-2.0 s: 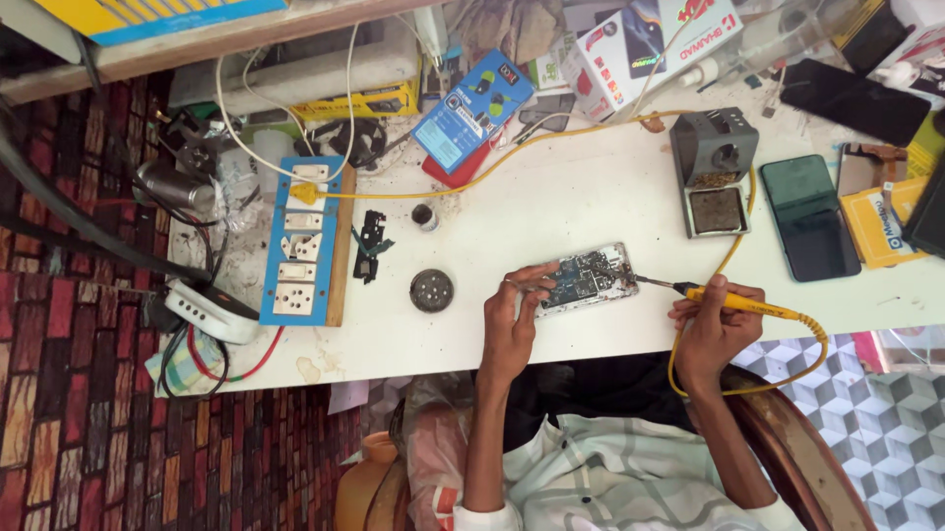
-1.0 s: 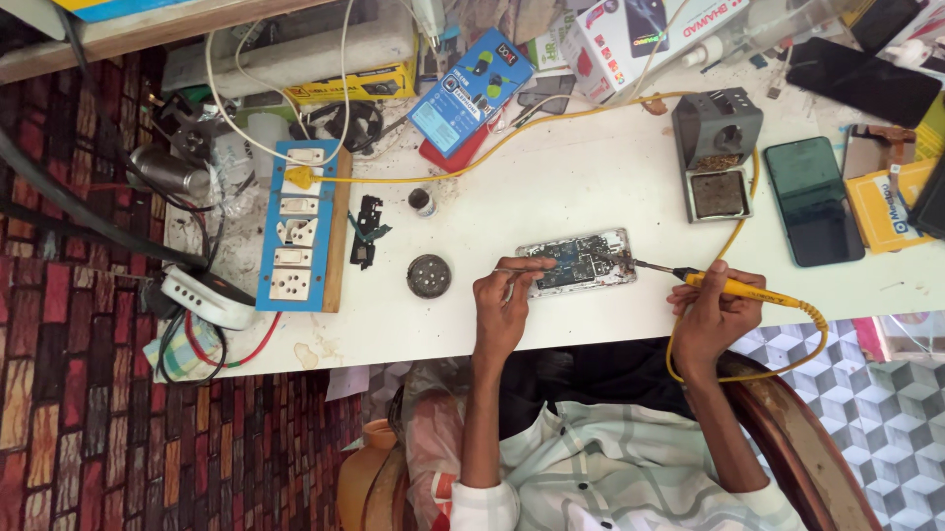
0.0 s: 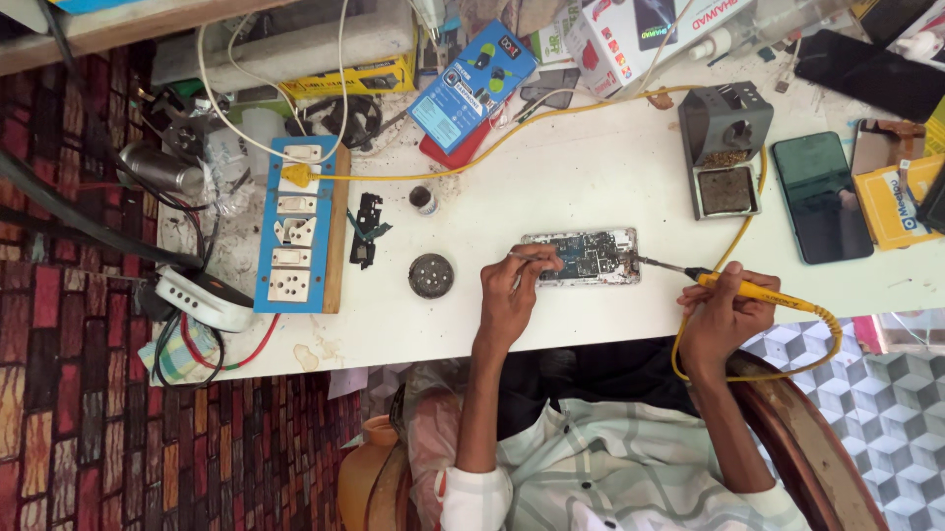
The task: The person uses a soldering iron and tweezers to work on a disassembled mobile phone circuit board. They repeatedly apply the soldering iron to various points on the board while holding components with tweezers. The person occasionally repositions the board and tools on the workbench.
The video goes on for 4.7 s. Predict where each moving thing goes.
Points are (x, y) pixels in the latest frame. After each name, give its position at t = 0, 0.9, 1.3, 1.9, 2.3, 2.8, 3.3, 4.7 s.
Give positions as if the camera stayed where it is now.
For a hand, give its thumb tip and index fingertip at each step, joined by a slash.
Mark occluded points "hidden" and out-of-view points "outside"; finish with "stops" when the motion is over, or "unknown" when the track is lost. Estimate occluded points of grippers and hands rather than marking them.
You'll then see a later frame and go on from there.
yellow soldering iron: (721, 282) (720, 295) (719, 293) (712, 292) (717, 292) (713, 291) (709, 291) (714, 262)
metal tweezers: (530, 257) (509, 222) (511, 224) (496, 252) hidden hidden hidden (513, 224)
left hand: (540, 259)/(546, 257) (518, 224)/(526, 214) (509, 208)/(524, 204) (501, 239)/(509, 235) (560, 298)/(537, 255) (552, 299)/(530, 254) (543, 296)/(519, 247) (507, 215)/(524, 215)
right hand: (736, 264)/(733, 278) (748, 275)/(738, 292) (743, 274)/(735, 290) (741, 273)/(734, 289) (741, 273)/(737, 289) (737, 271)/(732, 288) (737, 272)/(733, 287) (732, 241)/(725, 259)

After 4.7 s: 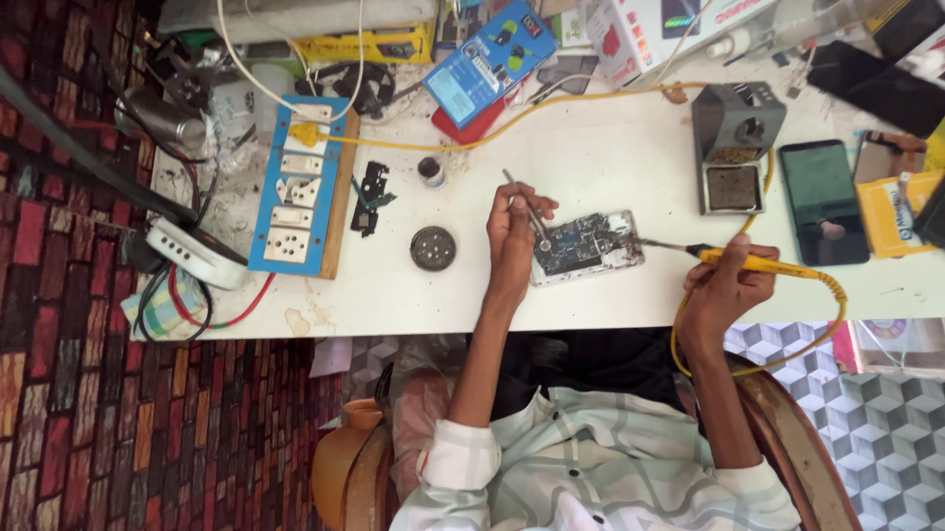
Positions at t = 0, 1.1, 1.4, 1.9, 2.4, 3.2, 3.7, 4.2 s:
metal tweezers: (526, 205) (545, 184) (538, 187) (532, 232) (528, 237) (533, 238) (522, 241) (523, 240)
left hand: (521, 195)/(537, 197) (535, 171)/(550, 167) (529, 176)/(542, 171) (537, 228)/(540, 228) (531, 231)/(531, 229) (547, 241)/(551, 225) (527, 243)/(533, 237) (527, 240)/(533, 236)

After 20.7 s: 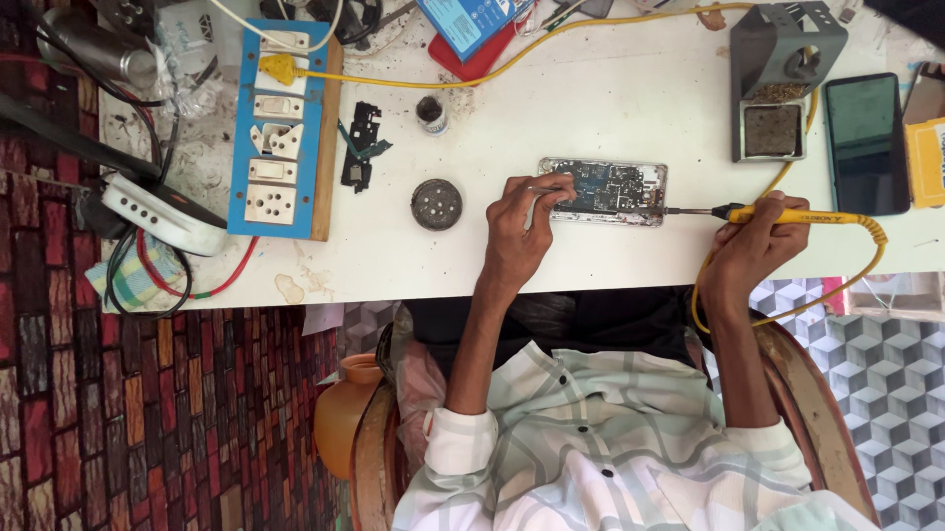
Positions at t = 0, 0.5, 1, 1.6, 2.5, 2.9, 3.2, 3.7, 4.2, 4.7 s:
yellow soldering iron: (746, 215) (738, 210) (738, 210) (734, 209) (726, 208) (726, 208) (729, 206) (759, 204) (751, 202) (741, 195)
disassembled phone with exposed circuit board: (602, 190) (601, 190) (608, 188) (610, 188) (607, 188) (610, 189) (613, 190) (587, 194) (593, 202) (588, 222)
metal tweezers: (546, 189) (547, 188) (548, 188) (549, 188) (549, 190) (551, 189) (550, 189) (513, 162) (527, 196) (539, 225)
left hand: (555, 192)/(566, 179) (553, 190)/(565, 174) (555, 190)/(564, 189) (554, 193)/(565, 183) (554, 193)/(568, 179) (555, 193)/(569, 180) (556, 194)/(566, 190) (525, 161)/(537, 155) (564, 191)/(552, 169) (565, 234)/(531, 255)
right hand: (781, 192)/(763, 212) (770, 188)/(755, 205) (770, 187)/(755, 210) (766, 186)/(749, 208) (753, 189)/(740, 202) (754, 186)/(740, 199) (760, 182)/(743, 201) (814, 191)/(777, 196) (802, 193)/(768, 193) (782, 182)/(752, 188)

